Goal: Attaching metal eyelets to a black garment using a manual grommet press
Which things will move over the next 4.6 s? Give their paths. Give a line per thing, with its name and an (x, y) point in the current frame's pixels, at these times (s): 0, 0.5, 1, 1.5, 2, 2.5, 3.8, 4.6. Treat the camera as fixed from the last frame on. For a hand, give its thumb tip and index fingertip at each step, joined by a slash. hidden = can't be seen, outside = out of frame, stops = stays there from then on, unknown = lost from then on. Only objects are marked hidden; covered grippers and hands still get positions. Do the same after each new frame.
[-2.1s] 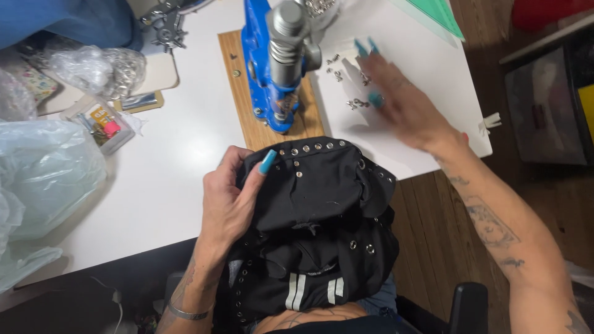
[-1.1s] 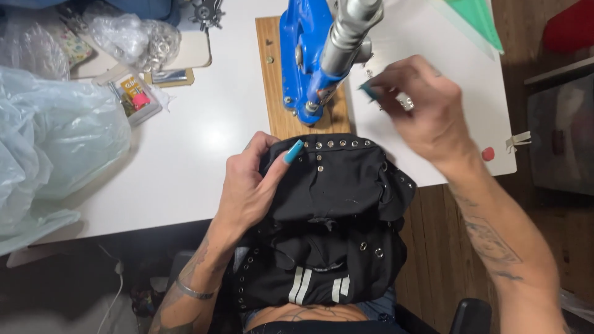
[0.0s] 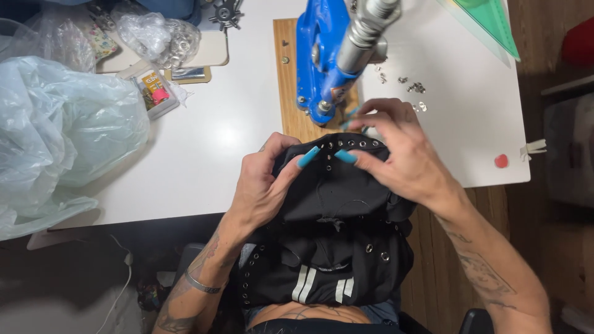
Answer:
black garment with eyelets and white stripes: (327, 223) (341, 205) (333, 194) (343, 189) (356, 188) (358, 190) (359, 191) (337, 191)
left hand: (302, 157)/(299, 155) (303, 108)/(299, 119) (301, 77)/(289, 95) (301, 88)/(288, 92) (295, 93)/(280, 85) (297, 93)/(282, 88) (301, 92)/(286, 87) (294, 94)/(278, 85)
right hand: (349, 150)/(355, 125) (371, 89)/(380, 93) (362, 69)/(370, 60) (452, 77)/(468, 53) (428, 138)/(440, 103) (433, 113)/(435, 73) (446, 160)/(451, 131) (402, 124)/(403, 116)

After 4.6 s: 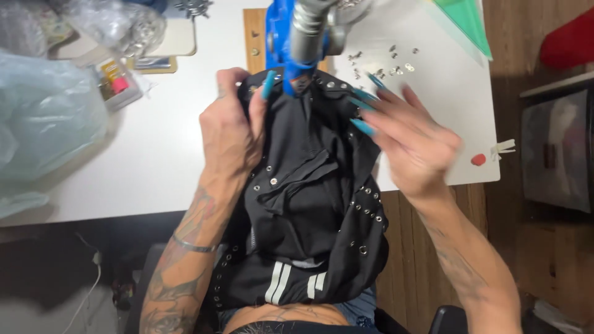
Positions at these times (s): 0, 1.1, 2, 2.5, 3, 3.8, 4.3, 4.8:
black garment with eyelets and white stripes: (304, 195) (280, 197) (283, 198) (291, 203) (291, 203) (307, 216) (317, 199) (311, 231)
metal lever of the blue grommet press: outside outside outside (358, 52) (387, 127) outside stops
left hand: (260, 93)/(245, 83) (260, 91)/(245, 85) (261, 91)/(245, 85) (252, 86)/(240, 82) (254, 92)/(243, 89) (264, 99)/(246, 101) (263, 76)/(252, 98) (254, 130)/(248, 141)
right hand: (370, 127)/(371, 119) (275, 108)/(281, 93) (293, 115)/(294, 84) unknown

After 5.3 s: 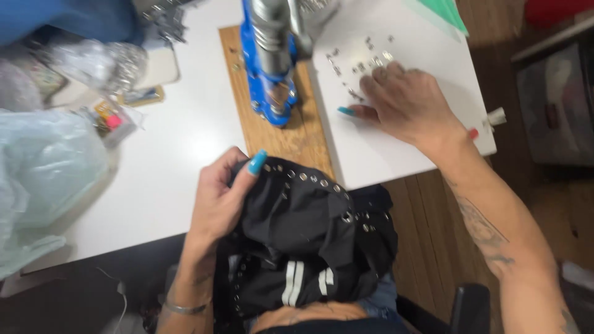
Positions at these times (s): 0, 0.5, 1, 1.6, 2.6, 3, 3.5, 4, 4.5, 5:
black garment with eyelets and white stripes: (306, 239) (292, 235) (284, 240) (294, 241) (294, 195) (289, 190) (291, 193) (301, 194) (307, 188) (304, 187)
small silver eyelet: hidden hidden hidden hidden (249, 97) (246, 101) (251, 105) (253, 102) (252, 100) (259, 126)
left hand: (259, 159)/(253, 174) (253, 162)/(248, 179) (248, 164)/(245, 181) (234, 168)/(246, 166) (199, 67)/(206, 85) (200, 76)/(205, 94) (207, 84)/(210, 100) (209, 81)/(211, 100) stops
right hand: (355, 105)/(377, 91) (308, 108)/(321, 106) (265, 110)/(264, 106) (316, 173)/(306, 159) (299, 68)/(294, 65) (282, 66)/(289, 70) (291, 68)/(293, 64) (403, 83)/(410, 42) (338, 91)/(334, 54) (397, 86)/(403, 49)

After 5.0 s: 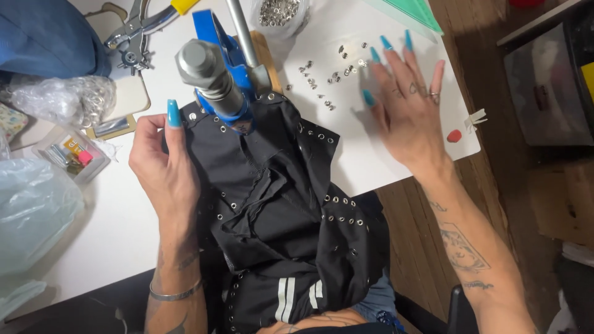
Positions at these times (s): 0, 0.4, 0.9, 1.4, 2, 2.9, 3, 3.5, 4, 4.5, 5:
black garment with eyelets and white stripes: (283, 213) (275, 219) (276, 248) (280, 267) (279, 269) (290, 268) (292, 267) (279, 268) (268, 275) (275, 275) (279, 282)
small silver eyelet: (231, 157) (238, 178) (247, 205) (258, 231) (257, 226) (258, 226) (258, 226) (252, 227) (248, 232) (253, 233) (245, 205)
left hand: (174, 113)/(183, 132) (154, 107)/(165, 121) (191, 178)/(197, 190) (206, 209)/(212, 211) (225, 209)/(224, 214) (227, 210)/(225, 213) (226, 209)/(225, 214) (220, 212)/(219, 215) (217, 213)/(218, 220) (219, 214)/(220, 219) (200, 226)/(210, 222)
right hand: (371, 102)/(374, 64) (261, 113)/(267, 96) (305, 170)/(309, 157) (309, 211)/(314, 192) (319, 116)/(311, 97) (364, 201)/(358, 197) (368, 202)/(361, 200) (279, 147)/(282, 144) (234, 144)/(233, 138) (224, 152)/(222, 142) (299, 213)/(300, 194)

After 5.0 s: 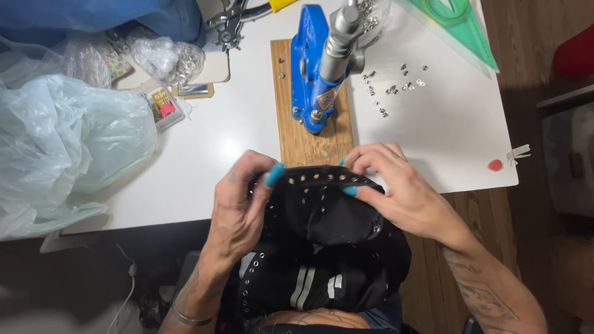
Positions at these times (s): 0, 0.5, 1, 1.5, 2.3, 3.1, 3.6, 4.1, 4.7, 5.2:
black garment with eyelets and white stripes: (325, 241) (329, 213) (327, 196) (326, 193) (326, 200) (334, 246) (348, 251) (337, 235) (327, 230) (322, 236)
small silver eyelet: (302, 172) (302, 144) (297, 105) (292, 105) (303, 122) hidden hidden hidden hidden hidden
left hand: (271, 173)/(278, 173) (252, 121)/(256, 131) (252, 71)/(252, 84) (250, 77)/(251, 91) (257, 90)/(260, 104) (328, 208)/(314, 169) (323, 204)/(324, 214) (337, 226)/(323, 224) (320, 214)/(321, 205) (313, 225)/(314, 215)
right hand: (351, 187)/(354, 171) (360, 110)/(359, 107) (349, 76)/(355, 74) (340, 82)/(344, 75) (360, 92)/(363, 92) (369, 186)/(378, 179) (407, 266)/(383, 280) (348, 162)/(355, 160) (331, 131)/(343, 119) (307, 113)/(311, 109)

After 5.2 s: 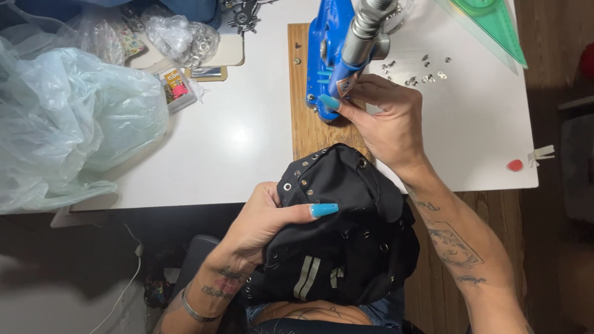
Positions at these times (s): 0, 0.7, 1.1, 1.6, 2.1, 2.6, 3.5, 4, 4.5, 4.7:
black garment with eyelets and white stripes: (336, 227) (343, 230) (347, 233) (336, 235) (335, 245) (339, 255) (330, 199) (328, 191) (332, 191) (334, 192)
small silver eyelet: hidden hidden (436, 79) (328, 104) (329, 109) (329, 113) hidden hidden hidden hidden
left hand: (328, 215)/(329, 205) (334, 212)/(336, 206) (338, 216)/(338, 212) (331, 226)/(327, 219) (332, 235)/(321, 234) (329, 240)/(314, 240) (335, 126)/(328, 119) (331, 112)/(333, 95) (315, 114)/(308, 109) (284, 130)/(272, 127)
right hand: (327, 99)/(332, 95) (415, 102)/(416, 93) (436, 95)/(437, 84) (332, 102)/(345, 88) (316, 111)/(325, 99) (334, 138)/(349, 109) (351, 72)/(352, 62) (355, 73)/(351, 64) (357, 75)/(356, 68) (363, 83)/(372, 77)

